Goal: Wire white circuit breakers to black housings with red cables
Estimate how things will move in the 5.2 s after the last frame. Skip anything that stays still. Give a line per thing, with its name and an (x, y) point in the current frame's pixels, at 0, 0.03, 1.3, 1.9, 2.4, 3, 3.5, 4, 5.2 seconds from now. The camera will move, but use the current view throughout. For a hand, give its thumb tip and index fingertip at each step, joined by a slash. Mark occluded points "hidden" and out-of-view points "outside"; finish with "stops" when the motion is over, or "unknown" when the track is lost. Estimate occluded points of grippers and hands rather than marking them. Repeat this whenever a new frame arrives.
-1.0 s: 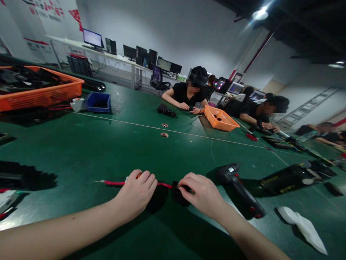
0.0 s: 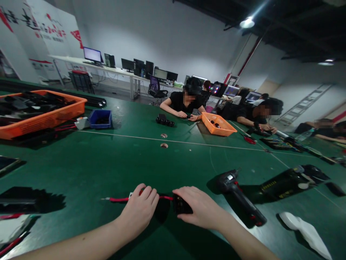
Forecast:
black and red cordless drill: (236, 192) (236, 192) (236, 192) (235, 191) (234, 188) (279, 230) outside (242, 254) (237, 249)
right hand: (182, 219)/(173, 194) (182, 219)/(173, 194) (174, 230)/(168, 198) (228, 197)/(238, 191) (229, 194)/(237, 193) (278, 222)/(255, 223) (242, 249)/outside (228, 238)/(219, 256) (225, 233)/(213, 240)

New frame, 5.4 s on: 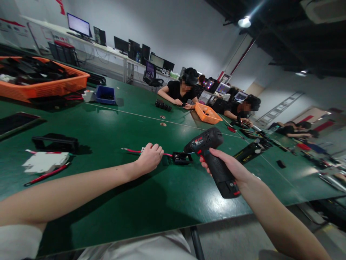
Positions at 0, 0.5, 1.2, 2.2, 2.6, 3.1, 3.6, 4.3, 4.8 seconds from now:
black and red cordless drill: (212, 155) (214, 155) (214, 155) (218, 150) (205, 151) stops
right hand: (207, 150)/(202, 157) (207, 149)/(201, 156) (210, 149)/(206, 156) (212, 147)/(212, 153) (201, 151)/(206, 154) (193, 157)/(193, 147) (186, 164)/(185, 153) (186, 165)/(185, 153) (190, 159)/(187, 151)

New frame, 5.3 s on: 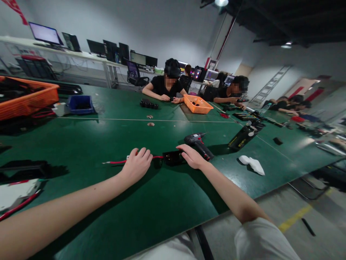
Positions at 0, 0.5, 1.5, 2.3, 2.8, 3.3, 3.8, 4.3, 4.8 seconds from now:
black plastic housing: (174, 157) (174, 157) (179, 158) (183, 158) stops
white circuit breaker with red cables: (136, 159) (136, 159) hidden (149, 161) (150, 161) (157, 162) stops
left hand: (149, 160)/(150, 157) (148, 159)/(149, 159) (165, 166)/(170, 159) (151, 153)/(148, 157) (152, 166)/(146, 165) (162, 167)/(164, 157) (173, 233)/(189, 212) (174, 209)/(182, 207) (167, 162)/(173, 158)
right hand: (182, 153)/(176, 148) (179, 159)/(175, 150) (187, 150)/(183, 145) (187, 155)/(183, 152) (183, 165)/(180, 154) (194, 144)/(191, 142) (192, 147)/(190, 148) stops

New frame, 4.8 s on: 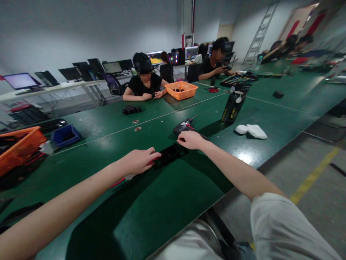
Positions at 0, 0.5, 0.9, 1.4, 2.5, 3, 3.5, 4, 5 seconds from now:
black plastic housing: (169, 154) (170, 153) (169, 151) (163, 148) (99, 159) (98, 155) (93, 156) (83, 154) (87, 153)
white circuit breaker with red cables: (132, 173) (132, 173) (132, 173) (124, 168) (87, 197) hidden hidden hidden hidden
black plastic housing: (19, 219) (19, 219) (19, 219) (19, 219) (19, 219) (19, 219) (19, 219) (5, 227) (117, 162)
left hand: (154, 163)/(160, 156) (152, 161)/(162, 155) (159, 162)/(160, 156) (156, 156)/(153, 154) (102, 165)/(95, 171) (109, 159)/(105, 150) (100, 160)/(102, 149) (93, 159)/(93, 150) (97, 158)/(94, 149)
right hand: (178, 140)/(180, 141) (179, 141)/(180, 142) (178, 141)/(180, 142) (178, 141)/(180, 142) (177, 140)/(179, 143) (177, 140)/(180, 143) (147, 150)/(149, 152) (1, 227)/(5, 212) (117, 168)/(110, 159)

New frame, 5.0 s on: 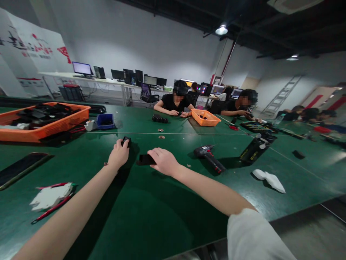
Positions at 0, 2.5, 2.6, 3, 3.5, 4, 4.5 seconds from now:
black plastic housing: (125, 142) (128, 147) (128, 146) (128, 146) stops
black plastic housing: (148, 160) (175, 169) stops
right hand: (149, 165)/(148, 155) (96, 164)/(89, 164) (111, 172)/(106, 171) (162, 190)/(161, 191) (161, 187)/(159, 188) stops

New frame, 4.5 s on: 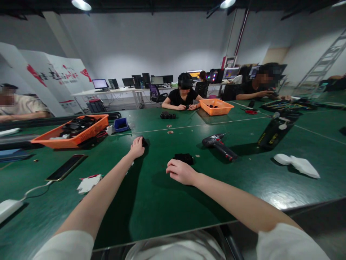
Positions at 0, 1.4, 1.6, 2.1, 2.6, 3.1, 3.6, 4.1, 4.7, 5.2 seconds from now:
white circuit breaker with red cable: (89, 183) (89, 183) (89, 183) (89, 183) (89, 183) (89, 183) (89, 183) (89, 183) (83, 189) (85, 187)
left hand: (142, 148)/(143, 137) (139, 146)/(143, 137) (138, 145)/(144, 137) (139, 143)/(145, 140) (144, 143)/(145, 142) (144, 146)/(146, 143) (143, 146)/(144, 145) unknown
right hand: (170, 173)/(168, 174) (170, 172)/(168, 175) (170, 173)/(168, 175) (169, 173)/(167, 175) (170, 173)/(168, 175) (177, 175)/(173, 175) (187, 169)/(184, 168) (95, 178)/(96, 175) (82, 185)/(85, 191) (86, 186)/(88, 190)

